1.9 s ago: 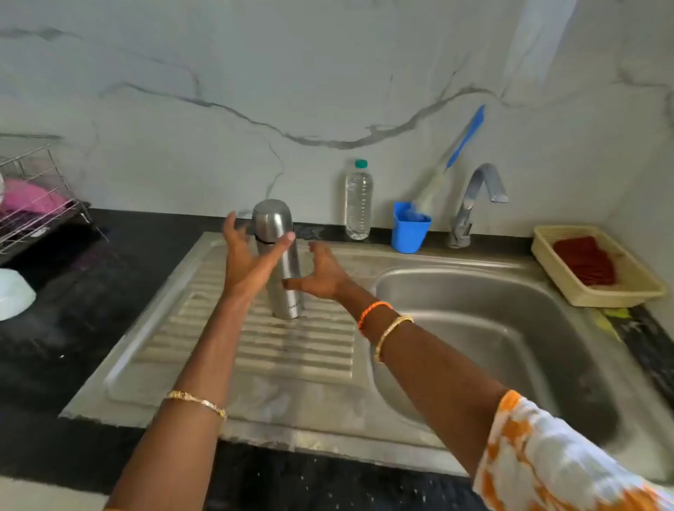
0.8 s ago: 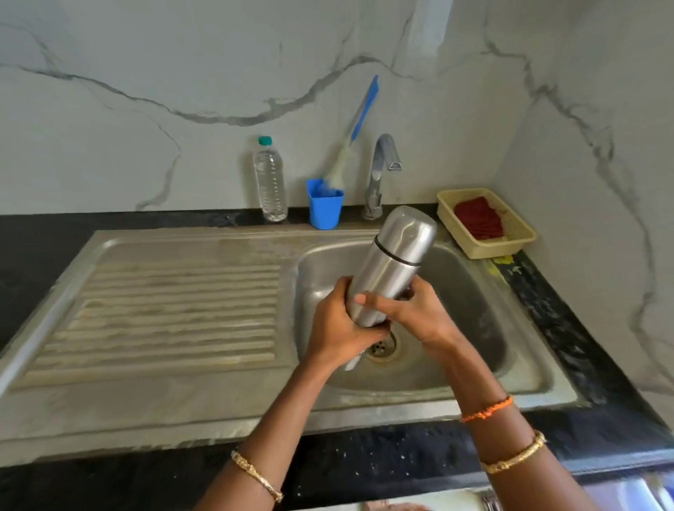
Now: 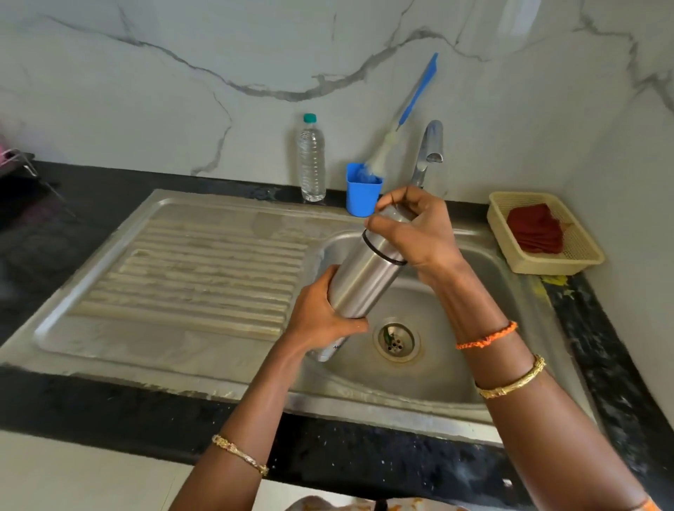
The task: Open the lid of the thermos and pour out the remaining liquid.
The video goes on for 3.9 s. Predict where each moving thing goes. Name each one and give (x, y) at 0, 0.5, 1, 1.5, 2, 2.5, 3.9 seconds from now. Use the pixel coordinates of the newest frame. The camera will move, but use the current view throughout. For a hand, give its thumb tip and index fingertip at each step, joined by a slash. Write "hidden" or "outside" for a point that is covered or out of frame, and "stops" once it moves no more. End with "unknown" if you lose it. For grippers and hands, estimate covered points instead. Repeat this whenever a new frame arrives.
stainless steel thermos body: (353, 295) (373, 304) (342, 297) (307, 276) (309, 268) (280, 264) (250, 272)
steel cup lid with black lining: (392, 232) (409, 223) (397, 233) (343, 227) (346, 233) (337, 217) hidden
black thermos stopper: hidden hidden hidden hidden hidden (311, 207) (257, 202)
left hand: (370, 325)/(352, 275) (397, 341)/(378, 285) (358, 332)/(353, 272) (314, 308)/(315, 258) (313, 299)/(311, 247) (294, 297)/(281, 248) (270, 298)/(246, 257)
right hand: (368, 221)/(377, 206) (374, 234)/(380, 200) (420, 276)/(385, 193) (333, 225)/(366, 201) (332, 219)/(366, 210) (340, 208)/(344, 198) (215, 190)/(245, 180)

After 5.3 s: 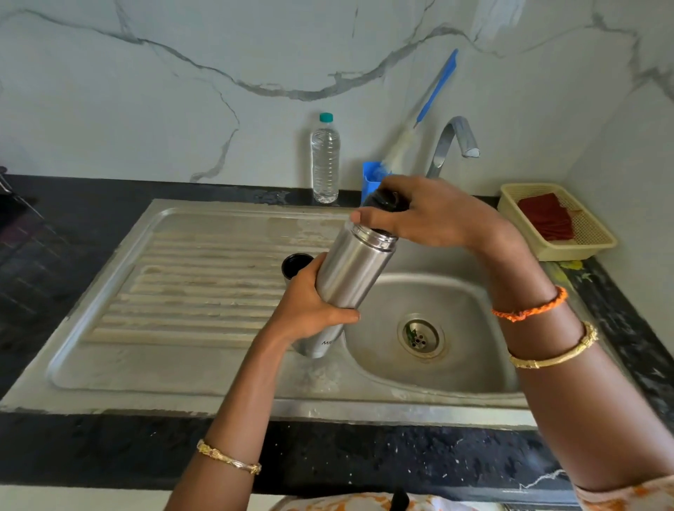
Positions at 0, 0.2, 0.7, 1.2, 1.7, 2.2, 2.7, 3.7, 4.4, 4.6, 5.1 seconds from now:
stainless steel thermos body: (342, 284) (337, 289) (340, 289) (343, 284) (339, 278) (315, 268) (250, 276) (291, 290) (383, 341) (385, 348) (373, 343)
black thermos stopper: (385, 204) (383, 214) (382, 215) (396, 200) (403, 191) (392, 196) (311, 285) hidden (292, 304) stops
left hand: (362, 316)/(349, 263) (355, 328)/(350, 270) (356, 327)/(349, 267) (360, 325)/(348, 272) (355, 320)/(343, 270) (342, 305)/(318, 261) (286, 305)/(252, 268) (321, 325)/(292, 274) (405, 367)/(385, 335) (407, 372)/(385, 348) (410, 355)/(378, 343)
right hand: (352, 213)/(382, 218) (393, 252)/(356, 199) (365, 237)/(358, 215) (398, 236)/(374, 194) (395, 204)/(389, 173) (400, 179)/(402, 183) (306, 292)/(310, 267) (342, 261)/(341, 260) (458, 317)/(449, 323) (414, 320)/(410, 328) (411, 314)/(404, 327)

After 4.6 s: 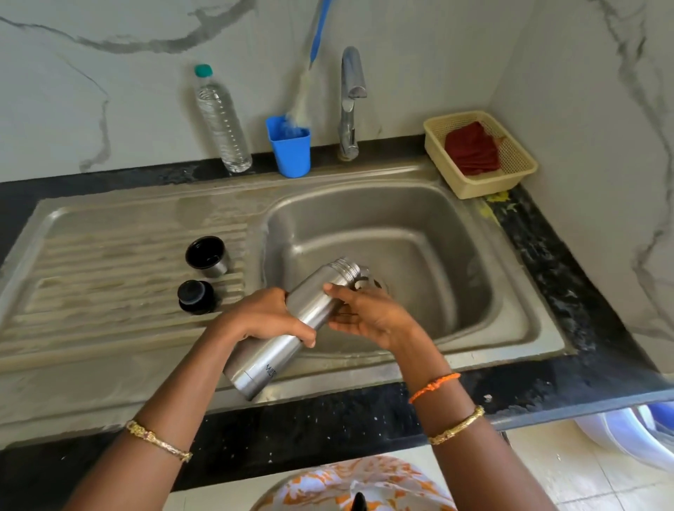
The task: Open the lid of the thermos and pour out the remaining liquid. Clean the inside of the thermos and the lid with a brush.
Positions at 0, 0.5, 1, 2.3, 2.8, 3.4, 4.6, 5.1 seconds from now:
stainless steel thermos body: (296, 325) (287, 320) (313, 309) (352, 263) (343, 228) (329, 233) (276, 199) (269, 199)
blue and white bottle brush: (309, 72) (309, 72) (309, 72) (309, 72) (309, 72) (309, 72) (284, 62) (290, 45)
left hand: (316, 345)/(300, 323) (321, 326)/(293, 319) (346, 289)/(325, 313) (355, 269)/(337, 232) (347, 187)/(325, 173) (300, 183)/(281, 189) (250, 151)/(235, 157) (241, 155)/(225, 162)
right hand: (320, 290)/(325, 297) (323, 283)/(325, 295) (339, 277)/(337, 300) (333, 245)/(344, 222) (320, 229)/(321, 177) (345, 192)/(341, 183) (281, 85)/(291, 77) (283, 73)/(292, 72)

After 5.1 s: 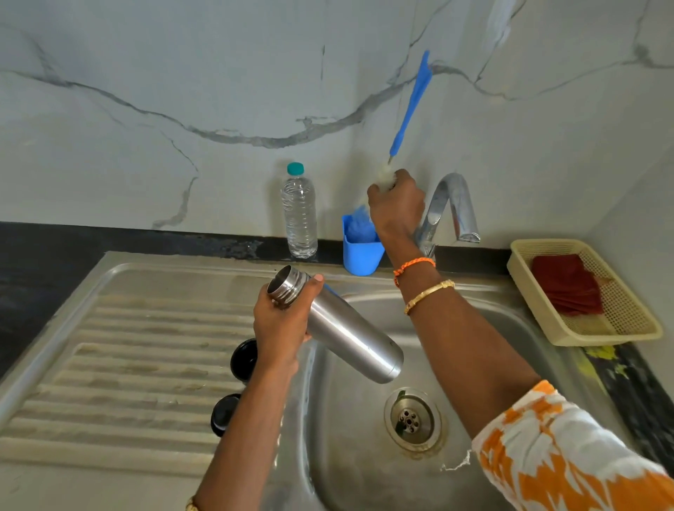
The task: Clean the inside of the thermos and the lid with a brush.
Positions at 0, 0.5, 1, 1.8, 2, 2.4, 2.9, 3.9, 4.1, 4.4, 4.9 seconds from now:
stainless steel thermos body: (340, 328) (348, 327) (384, 378) (425, 374) (427, 379) (419, 424) (469, 388) (390, 359) (377, 356) (349, 344) (372, 358)
blue and white bottle brush: (390, 161) (417, 134) outside (664, 305) (661, 303) (578, 321) (593, 325) (596, 450) (579, 471) (540, 448) (491, 448)
left hand: (320, 275)/(301, 275) (335, 277)/(312, 281) (422, 356)/(390, 338) (472, 390)/(431, 354) (470, 390)/(432, 355) (476, 402)/(439, 371) (529, 420)/(482, 360) (411, 367)/(364, 356) (384, 327)/(380, 335) (360, 316)/(353, 328) (389, 333)/(379, 339)
right hand: (376, 185)/(385, 184) (395, 152)/(408, 149) (642, 281)/(651, 282) (582, 310)/(584, 304) (579, 313)/(592, 312) (510, 346)/(525, 333) (524, 348)/(525, 324) (550, 451)/(540, 399) (527, 476)/(517, 399) (562, 460)/(550, 460) (502, 449)/(492, 449)

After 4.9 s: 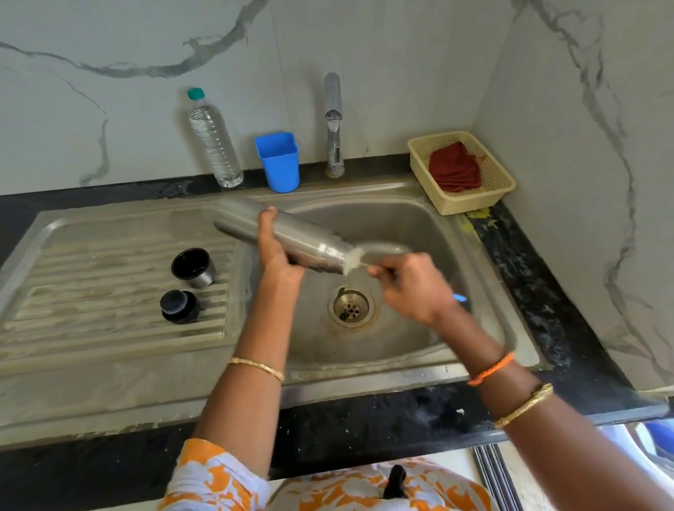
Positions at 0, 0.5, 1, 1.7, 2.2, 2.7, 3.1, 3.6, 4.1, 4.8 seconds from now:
stainless steel thermos body: (282, 234) (304, 225) (296, 226) (308, 221) (336, 230) (342, 227) (329, 210) (323, 195) (324, 230) (322, 224)
blue and white bottle brush: (363, 264) (372, 264) (355, 271) (381, 269) (411, 266) (435, 259) (417, 252) (415, 249) (396, 267) (397, 269)
left hand: (286, 206)/(290, 223) (304, 198)/(306, 214) (293, 199)/(302, 212) (308, 201)/(315, 208) (337, 206)/(331, 219) (344, 205)/(337, 216) (339, 180)/(331, 200) (313, 173)/(327, 182) (321, 196)/(321, 217) (326, 196)/(321, 213)
right hand: (375, 267)/(373, 273) (385, 266)/(382, 277) (366, 272)/(361, 289) (389, 265)/(387, 284) (421, 274)/(424, 291) (457, 261)/(450, 281) (447, 264)/(439, 266) (437, 254)/(432, 272) (408, 269)/(405, 284) (406, 275)/(401, 282)

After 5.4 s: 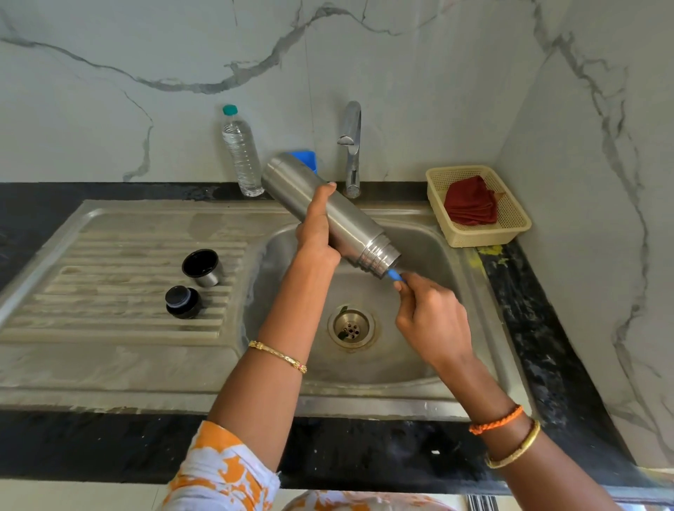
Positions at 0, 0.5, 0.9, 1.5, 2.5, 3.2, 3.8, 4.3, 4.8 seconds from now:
stainless steel thermos body: (330, 215) (323, 212) (323, 225) (325, 206) (298, 223) (297, 233) (283, 219) (269, 209) (281, 231)
blue and white bottle brush: (393, 275) (382, 270) (400, 258) (390, 269) (394, 271) (393, 273) (383, 270) (392, 271) (404, 272)
left hand: (343, 187)/(337, 206) (331, 183)/(331, 200) (336, 194)/(329, 214) (340, 184)/(334, 196) (313, 196)/(309, 214) (308, 201)/(307, 221) (284, 193)/(289, 208) (280, 181)/(274, 206) (287, 204)/(287, 223)
right hand: (401, 281)/(397, 281) (389, 272)/(382, 286) (416, 265)/(409, 253) (394, 271)/(388, 288) (416, 284)/(414, 276) (429, 286)/(423, 275) (408, 276)/(406, 300) (421, 281)/(421, 280) (419, 274)/(417, 284)

